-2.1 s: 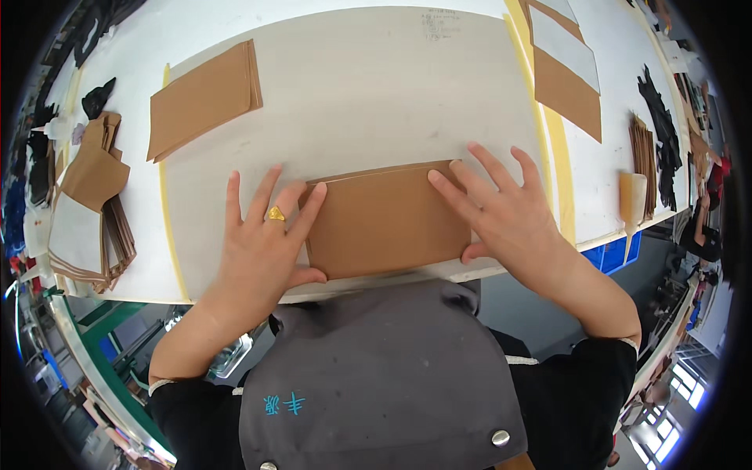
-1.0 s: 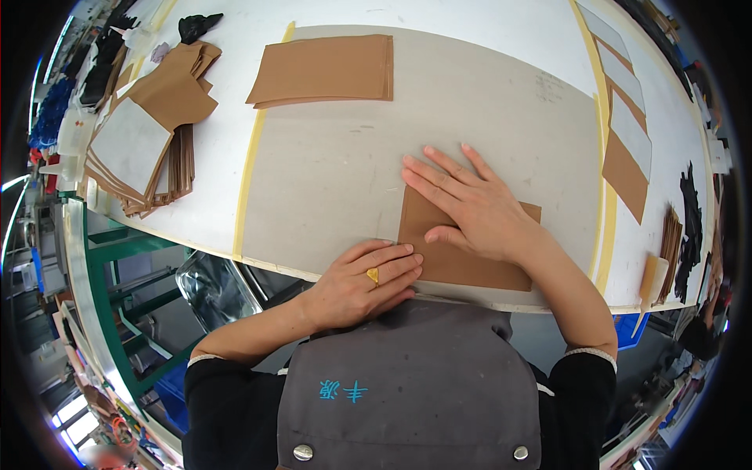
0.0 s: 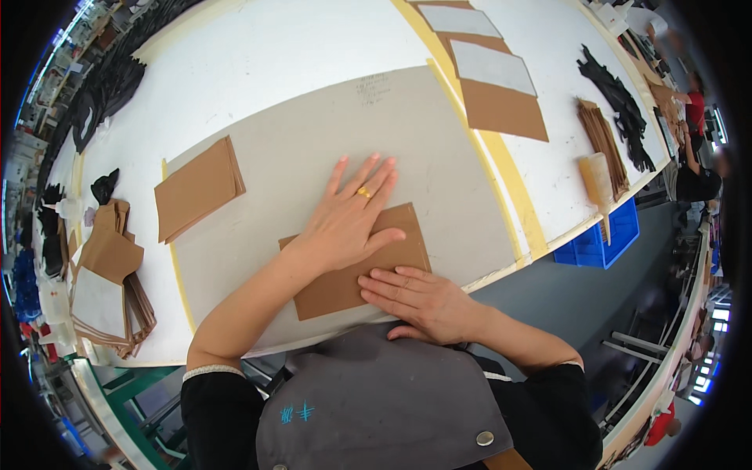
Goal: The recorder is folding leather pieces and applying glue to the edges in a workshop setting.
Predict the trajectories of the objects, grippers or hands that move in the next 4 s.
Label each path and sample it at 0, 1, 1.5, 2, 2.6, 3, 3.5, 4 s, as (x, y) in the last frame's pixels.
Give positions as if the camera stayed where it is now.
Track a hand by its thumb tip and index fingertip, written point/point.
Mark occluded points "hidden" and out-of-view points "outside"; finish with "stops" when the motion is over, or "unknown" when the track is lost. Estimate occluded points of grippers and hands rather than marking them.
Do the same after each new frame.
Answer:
brown leather piece: (356, 261) (189, 205) stops
brown leather piece with white lining: (498, 89) (497, 92) (391, 189) (346, 264) (343, 243) stops
left hand: (397, 240)/(396, 180) (161, 191)/(171, 183) (376, 259)/(361, 192) (322, 321)/(332, 305) (307, 264)/(291, 239) (309, 266)/(304, 252) (311, 264)/(307, 249) (303, 269)/(300, 255)
right hand: (389, 336)/(367, 293) (500, 127)/(499, 125) (399, 232)/(394, 228) (436, 288)/(434, 281) (416, 221)/(406, 205) (425, 217)/(410, 207) (427, 215)/(413, 204) (417, 222)/(406, 210)

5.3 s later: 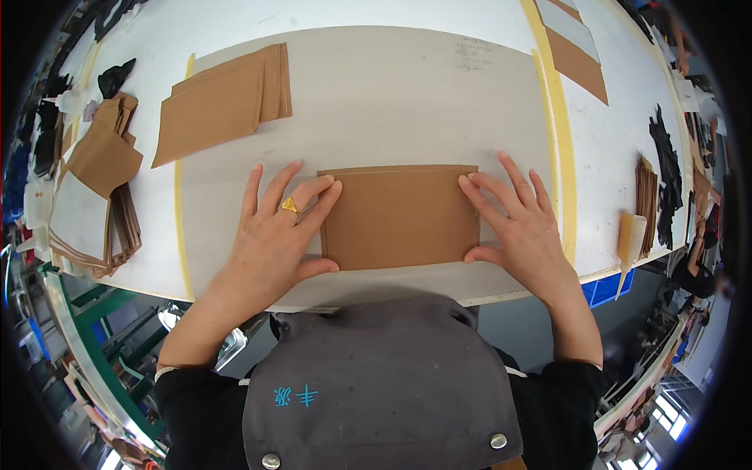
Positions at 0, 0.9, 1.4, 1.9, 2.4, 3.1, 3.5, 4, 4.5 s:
brown leather piece with white lining: (399, 217) (404, 211) (400, 210) (398, 211) (402, 214) (396, 207) (409, 212) (407, 198) (407, 210)
left hand: (327, 267)/(337, 187) (342, 259)/(343, 179) (396, 237)/(382, 164) (370, 242)/(352, 166) (379, 240)/(351, 161) (453, 212)/(474, 154) (399, 138)/(397, 85) (343, 278)/(343, 253) (359, 226)/(333, 178)
right hand: (475, 258)/(467, 181) (471, 252)/(483, 168) (400, 272)/(433, 175) (423, 248)/(461, 169) (451, 265)/(479, 192) (433, 300)/(452, 235) (452, 302)/(470, 239) (367, 236)/(341, 182) (397, 180)/(386, 147)

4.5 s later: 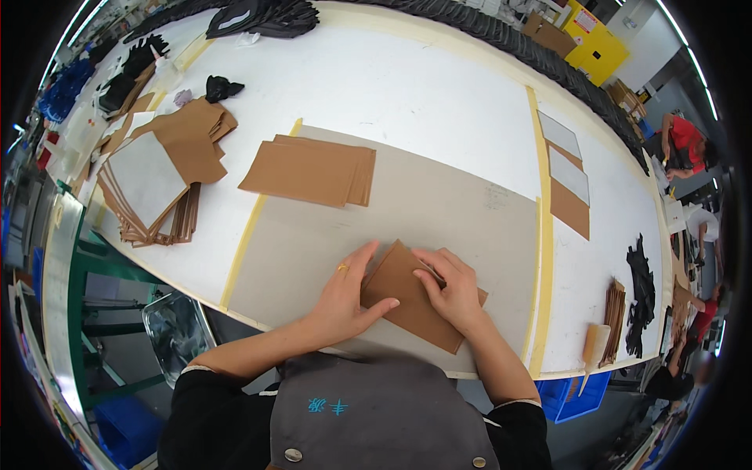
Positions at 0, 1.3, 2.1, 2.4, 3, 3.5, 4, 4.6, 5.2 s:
brown leather piece with white lining: (421, 297) (302, 171) stops
brown leather piece with white lining: (570, 193) (467, 262) (412, 314) (416, 307) stops
left hand: (390, 297)/(383, 259) (435, 296)/(455, 254) (363, 349)/(363, 337) (369, 321)/(369, 316) (376, 285)/(384, 270) (374, 287)/(379, 275) (374, 286)/(380, 274) (368, 284)/(374, 271) (371, 288)/(384, 267)
right hand: (419, 274)/(419, 249) (434, 298)/(443, 286) (448, 355)/(452, 348) (458, 342)/(464, 333) (469, 305)/(472, 299) (473, 307)/(473, 301) (469, 306)/(469, 298) (468, 304)/(469, 294) (461, 311)/(468, 289)

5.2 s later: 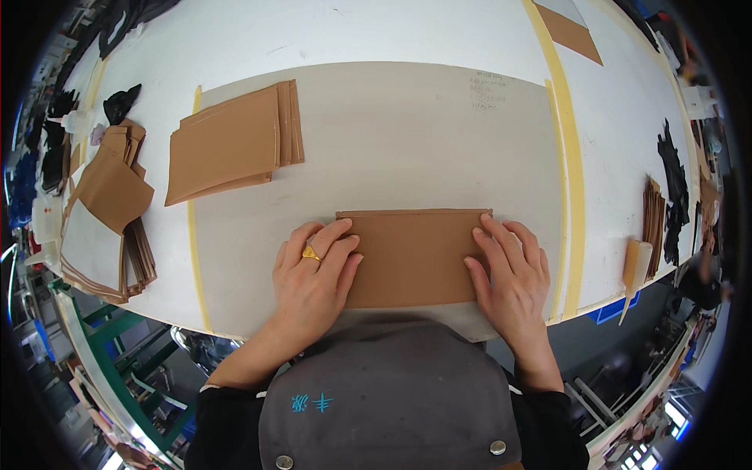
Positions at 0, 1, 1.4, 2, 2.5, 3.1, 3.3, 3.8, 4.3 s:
brown leather piece with white lining: (415, 258) (421, 257) (419, 259) (414, 253) (420, 260) (427, 254) (426, 255) (436, 249) (374, 247)
left hand: (352, 257)/(359, 232) (351, 287)/(362, 217) (330, 297)/(352, 222) (372, 331)/(378, 297) (368, 325)/(381, 290) (457, 255)/(489, 227) (461, 244)/(494, 206) (401, 257)/(413, 188) (345, 221)/(364, 186)
right hand: (476, 260)/(480, 232) (481, 285)/(480, 217) (499, 297)/(488, 221) (375, 298)/(350, 240) (396, 321)/(396, 259) (422, 337)/(441, 281) (419, 339)/(439, 278) (472, 291)/(486, 249) (543, 61)/(553, 48)

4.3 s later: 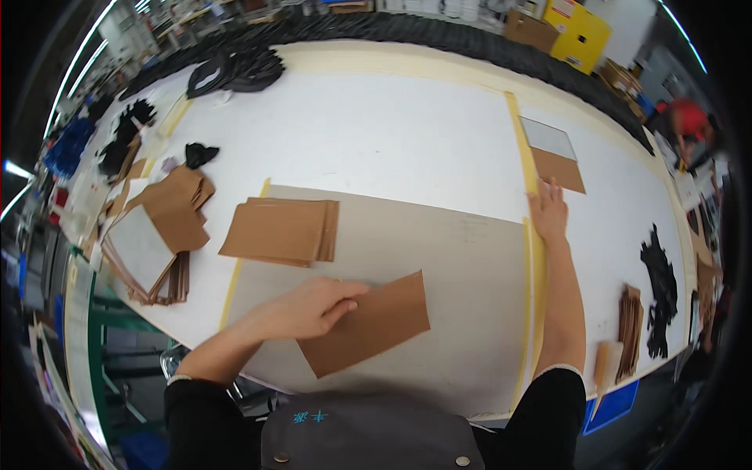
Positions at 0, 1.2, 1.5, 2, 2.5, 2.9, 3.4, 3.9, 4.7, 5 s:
brown leather piece with white lining: (367, 323) (271, 246) stops
brown leather piece with white lining: (553, 154) (398, 345) (399, 359) (407, 355) (411, 358) (404, 362) (393, 361) (407, 360) (382, 347) (383, 347)
left hand: (350, 305)/(368, 286) (363, 387)/(367, 380) (351, 377)/(356, 360) (345, 346)/(345, 326) (345, 346)/(346, 335) (346, 350)/(348, 339) (339, 348)/(342, 337) (345, 351)/(348, 340) (330, 351)/(334, 341) (325, 350)/(333, 335)
right hand: (528, 195)/(540, 181) (434, 401)/(443, 392) (437, 383)/(446, 369) (446, 352)/(442, 334) (454, 352)/(449, 340) (456, 352)/(449, 339) (449, 352)/(443, 336) (456, 351)/(449, 335) (439, 352)/(436, 336) (434, 355)/(438, 333)

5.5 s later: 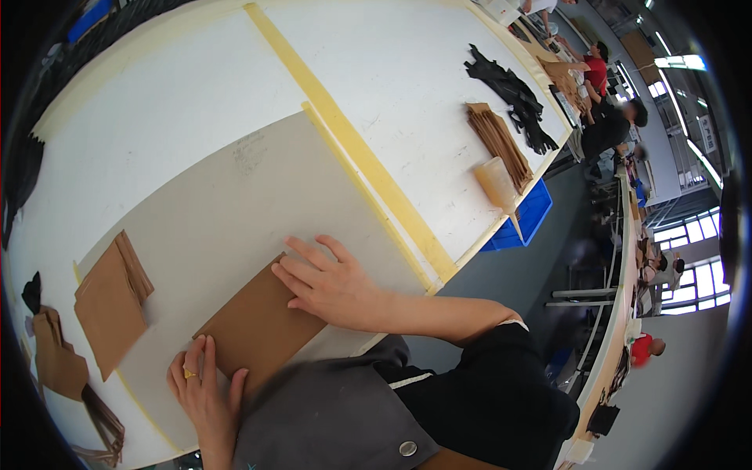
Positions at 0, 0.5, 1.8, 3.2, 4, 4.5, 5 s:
brown leather piece with white lining: (259, 325) (268, 320) (267, 321) (268, 321) (263, 325) (265, 320) (269, 314)
left hand: (237, 376)/(206, 342) (254, 388)/(214, 336) (270, 337)/(236, 298) (275, 389)/(258, 372) (278, 390)/(262, 377) (302, 341)/(299, 301) (299, 272)/(287, 223)
right hand: (295, 303)/(281, 267) (344, 305)/(290, 259) (286, 313)/(261, 278) (307, 316)/(283, 255) (238, 332)/(199, 294) (319, 374)/(294, 327) (315, 373)/(288, 324)

